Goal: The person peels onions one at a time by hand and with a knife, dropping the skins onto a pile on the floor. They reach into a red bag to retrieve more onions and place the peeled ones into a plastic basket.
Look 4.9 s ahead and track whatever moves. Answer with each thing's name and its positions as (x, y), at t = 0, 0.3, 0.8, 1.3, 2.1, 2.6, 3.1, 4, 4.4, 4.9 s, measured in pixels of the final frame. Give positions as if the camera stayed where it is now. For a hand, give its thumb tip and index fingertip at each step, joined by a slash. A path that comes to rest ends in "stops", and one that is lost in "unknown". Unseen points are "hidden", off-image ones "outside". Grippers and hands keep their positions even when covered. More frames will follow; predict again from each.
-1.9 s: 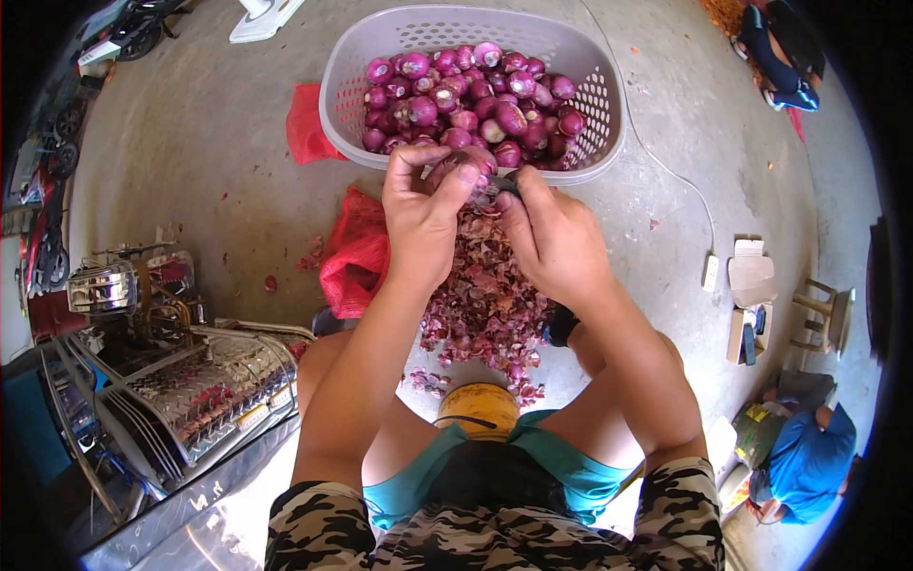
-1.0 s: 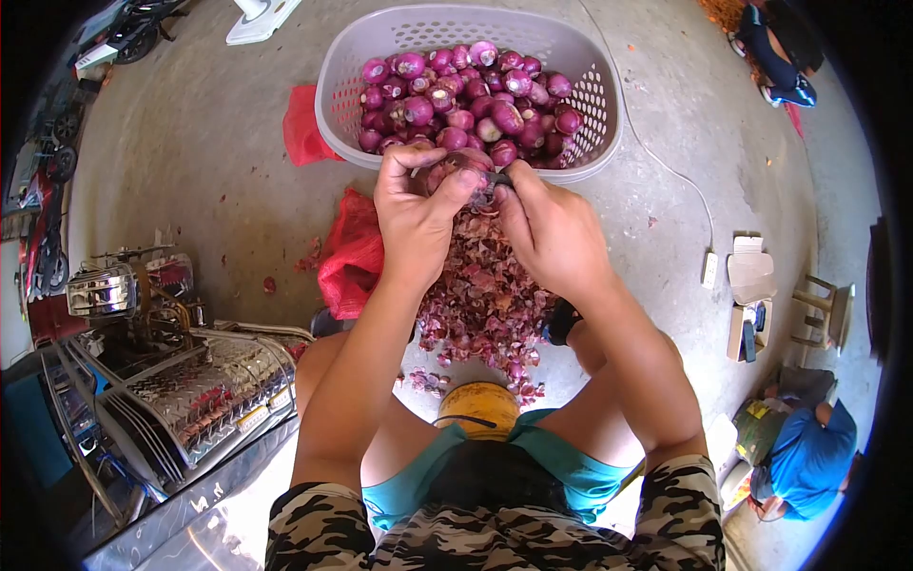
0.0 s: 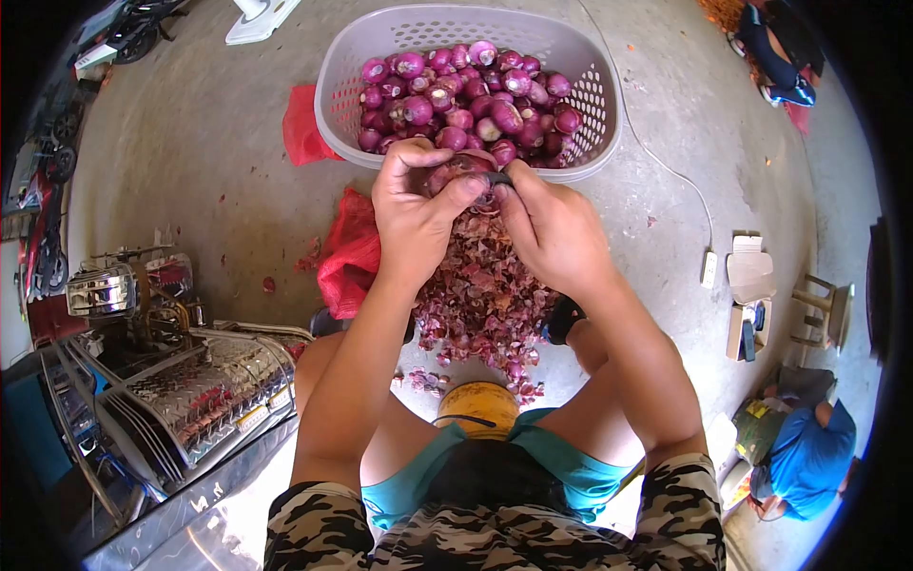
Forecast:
red onion: (461, 176) (467, 179) (464, 180) (461, 183) (461, 187) (467, 191) (463, 192) (467, 197) (463, 195) (450, 193)
small knife with blue handle: (499, 178) (509, 172) (509, 176) (503, 180) (501, 181) (503, 178) (503, 186) (500, 186) (514, 196) (508, 192)
left hand: (484, 180)/(443, 159) (485, 182)/(445, 161) (485, 182)/(446, 163) (487, 185)/(449, 165) (489, 188)/(453, 172) (445, 164)/(443, 160) (441, 154)/(457, 155) (453, 161)/(459, 163) (455, 160)/(456, 160) (475, 174)/(462, 166)
right hand: (504, 196)/(511, 186) (512, 192)/(519, 182) (509, 195)/(522, 178) (501, 206)/(521, 165) (500, 214)/(523, 161) (495, 205)/(520, 163) (495, 210)/(522, 160) (496, 213)/(515, 172) (491, 206)/(511, 183) (490, 206)/(514, 196)

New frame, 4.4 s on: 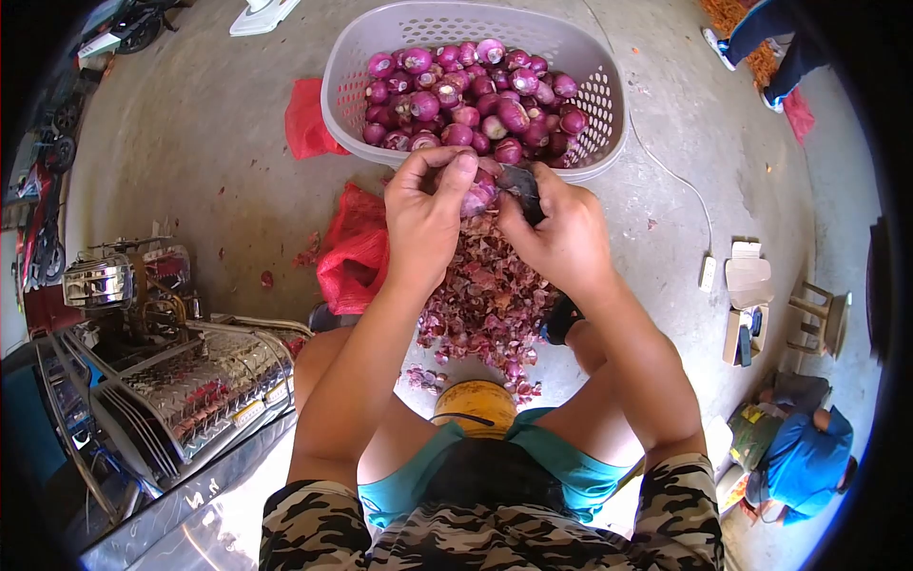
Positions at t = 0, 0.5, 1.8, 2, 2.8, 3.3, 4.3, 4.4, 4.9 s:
small knife with blue handle: (525, 193) (518, 189) (498, 176) (503, 178) (527, 176) (553, 164) (505, 176) (509, 174) (529, 178)
left hand: (467, 155)/(468, 155) (487, 169)/(474, 161) (466, 157)/(461, 156) (466, 157)/(458, 153) (467, 158)/(467, 159) (414, 143)/(452, 145) (430, 137)/(454, 156) (432, 140)/(454, 156) (447, 151)/(464, 162)
right hand: (502, 203)/(521, 180) (501, 202)/(524, 193) (501, 204)/(513, 174) (500, 204)/(516, 172) (503, 187)/(522, 170) (527, 165)/(546, 145) (508, 200)/(518, 175) (506, 199)/(522, 167) (501, 194)/(510, 175)

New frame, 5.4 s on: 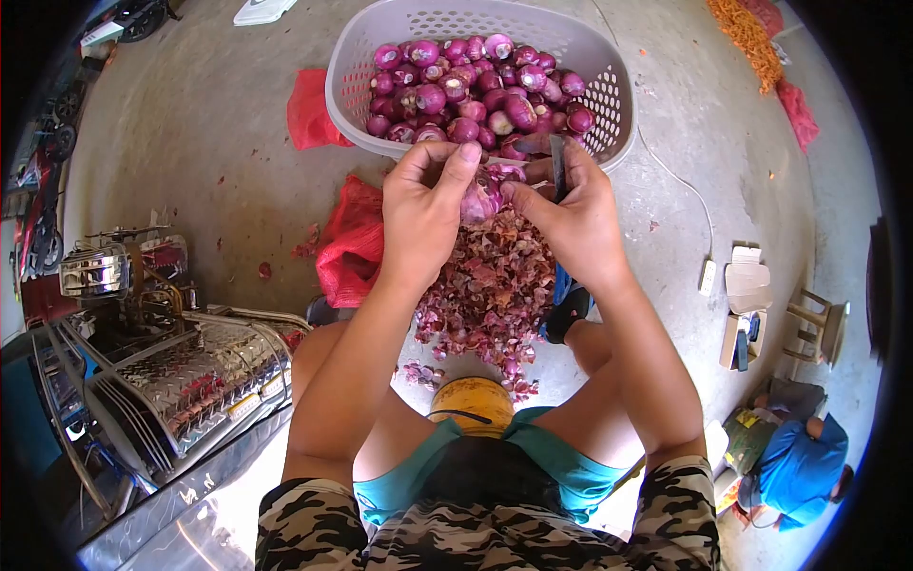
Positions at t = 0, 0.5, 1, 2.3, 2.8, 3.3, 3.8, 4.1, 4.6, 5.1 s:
red onion: (478, 197) (481, 198) (480, 188) (475, 167) (489, 178) (490, 171) (489, 173) (498, 177) (506, 180) (488, 179)
small knife with blue handle: (558, 171) (562, 165) (574, 162) (514, 165) (555, 163) (578, 141) (564, 166) (569, 163) stops
left hand: (470, 144)/(471, 160) (449, 140)/(482, 141) (440, 134)/(475, 129) (507, 196)/(474, 128) (515, 209)/(491, 134) (516, 202)/(487, 126) (516, 204)/(489, 131) (527, 207)/(494, 135) (514, 190)/(503, 151) (479, 179)/(477, 141)
right hand: (510, 190)/(524, 153) (518, 176)/(540, 126) (536, 168)/(553, 130) (527, 186)/(533, 171) (527, 174)/(535, 156) (557, 148)/(572, 149) (522, 164)/(537, 135) (537, 154)/(559, 139) (539, 155)/(553, 137) (557, 160)/(582, 134)

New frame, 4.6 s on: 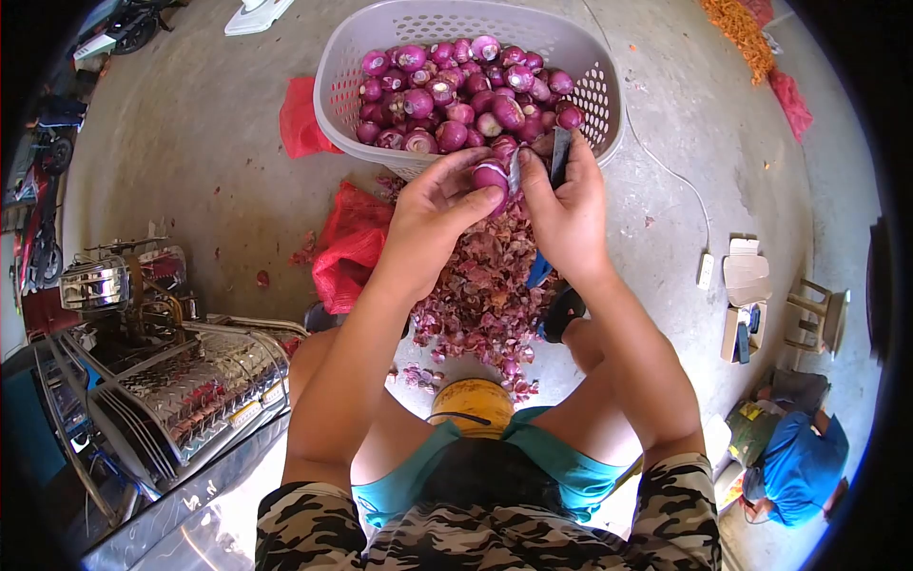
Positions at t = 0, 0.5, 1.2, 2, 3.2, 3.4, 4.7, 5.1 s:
red onion: (489, 183) (472, 183) (455, 159) (453, 160) (452, 161) (451, 164) (457, 169) (462, 167)
small knife with blue handle: (558, 161) (554, 157) (519, 163) (506, 158) (498, 182) (495, 185) (499, 178) (498, 169)
left hand: (496, 192)/(486, 154) (462, 183)/(460, 144) (444, 159)/(442, 124) (449, 169)/(431, 132) (425, 152)/(449, 129) (416, 148)/(449, 128) (441, 161)/(451, 129) (440, 162)/(456, 134)
right hand: (522, 156)/(536, 137) (541, 160)/(566, 133) (516, 184)/(537, 148) (504, 188)/(521, 146) (499, 193)/(527, 143) (497, 198)/(519, 147) (506, 188)/(518, 149) (494, 182)/(519, 144)

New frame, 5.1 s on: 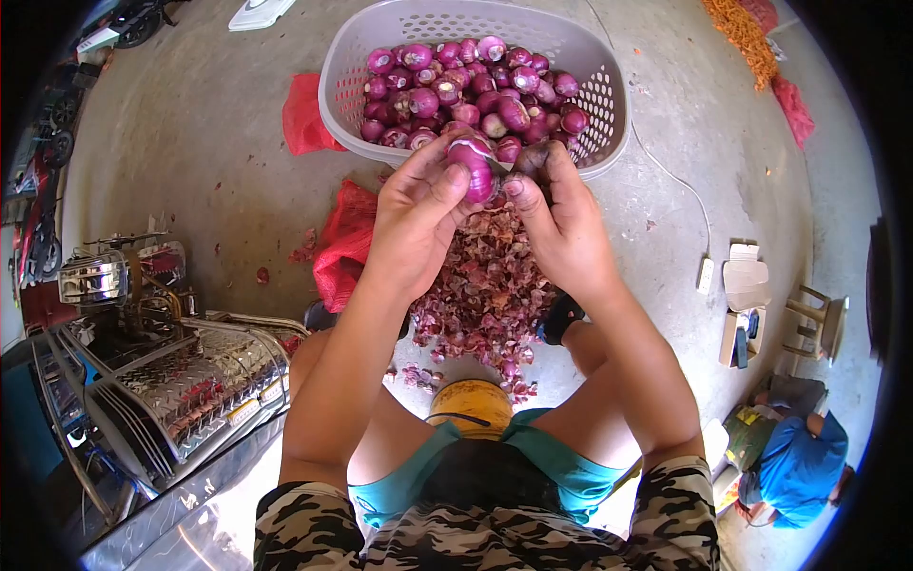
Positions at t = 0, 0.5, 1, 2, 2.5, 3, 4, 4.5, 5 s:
red onion: (471, 168) (475, 170) (456, 166) (478, 187) (471, 172) (480, 169) (493, 176) (487, 170) (491, 178)
small knife with blue handle: (506, 171) (514, 173) (524, 180) (541, 171) (572, 163) (549, 185) (553, 179) (557, 179) (560, 175)
left hand: (449, 162)/(465, 134) (451, 161)/(469, 134) (454, 166)/(453, 129) (490, 213)/(482, 147) (464, 208)/(461, 139) (465, 176)/(466, 137) (487, 194)/(477, 146) (478, 183)/(473, 141) (487, 199)/(480, 145)
right hand: (503, 184)/(528, 147) (519, 163)/(526, 150) (487, 210)/(508, 149) (516, 174)/(535, 164) (544, 151)/(545, 144) (508, 185)/(520, 145) (521, 176)/(534, 164) (521, 175)/(521, 147) (529, 173)/(532, 154)

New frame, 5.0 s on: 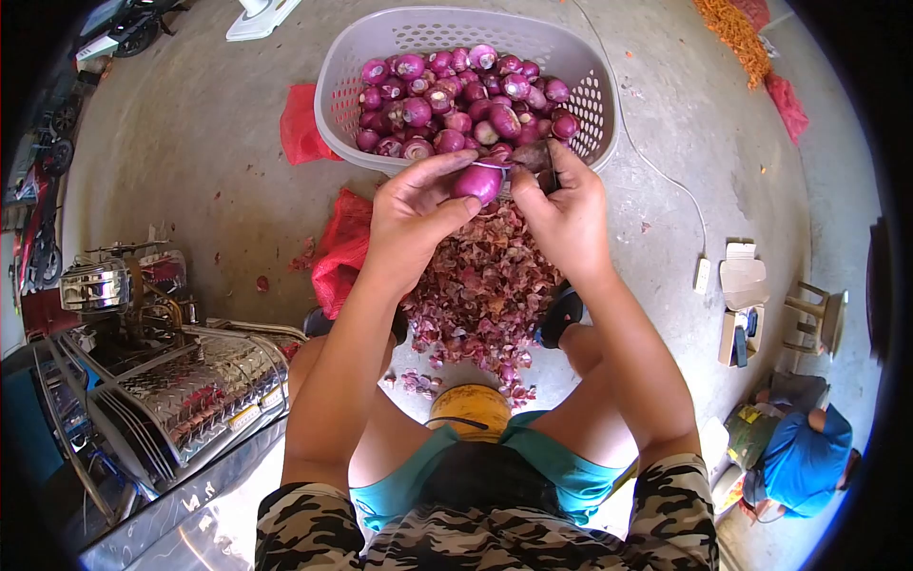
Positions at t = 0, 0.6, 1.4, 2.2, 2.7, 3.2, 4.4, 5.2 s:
red onion: (478, 183) (472, 187) (455, 190) (463, 175) (463, 173) (462, 180) (468, 186) (440, 166)
small knife with blue handle: (545, 178) (536, 177) (521, 188) (556, 159) (569, 156) (552, 173) (525, 178) (499, 179)
left hand: (474, 203)/(467, 151) (476, 200)/(455, 141) (475, 205)/(461, 158) (458, 180)/(447, 134) (433, 170)/(449, 136) (473, 200)/(443, 139) (477, 219)/(449, 140) (400, 150)/(431, 149)
right hand: (514, 177)/(517, 159) (503, 173)/(514, 151) (493, 193)/(512, 183) (514, 167)/(512, 148) (523, 161)/(522, 141) (525, 174)/(543, 157) (507, 178)/(499, 161) (511, 198)/(514, 172)

